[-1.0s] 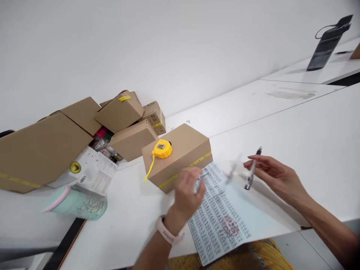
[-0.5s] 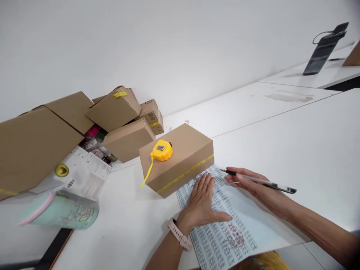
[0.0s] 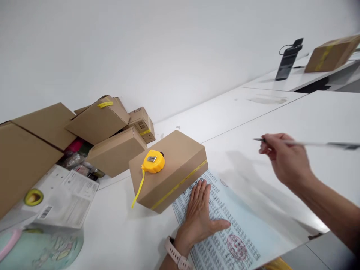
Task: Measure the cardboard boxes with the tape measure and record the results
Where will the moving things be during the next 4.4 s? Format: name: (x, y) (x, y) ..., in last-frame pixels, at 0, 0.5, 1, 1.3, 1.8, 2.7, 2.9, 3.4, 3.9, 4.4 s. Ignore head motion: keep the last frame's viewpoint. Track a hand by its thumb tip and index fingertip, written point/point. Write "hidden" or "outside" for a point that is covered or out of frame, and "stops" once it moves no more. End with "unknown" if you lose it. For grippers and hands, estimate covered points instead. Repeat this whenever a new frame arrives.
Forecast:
black and white pen: (307, 143) (242, 175) (239, 178) (238, 179) (239, 178) stops
left hand: (230, 227)/(209, 185) (222, 220)/(218, 200) stops
right hand: (257, 143)/(259, 149) (216, 183)/(221, 187) (216, 188)/(226, 193) stops

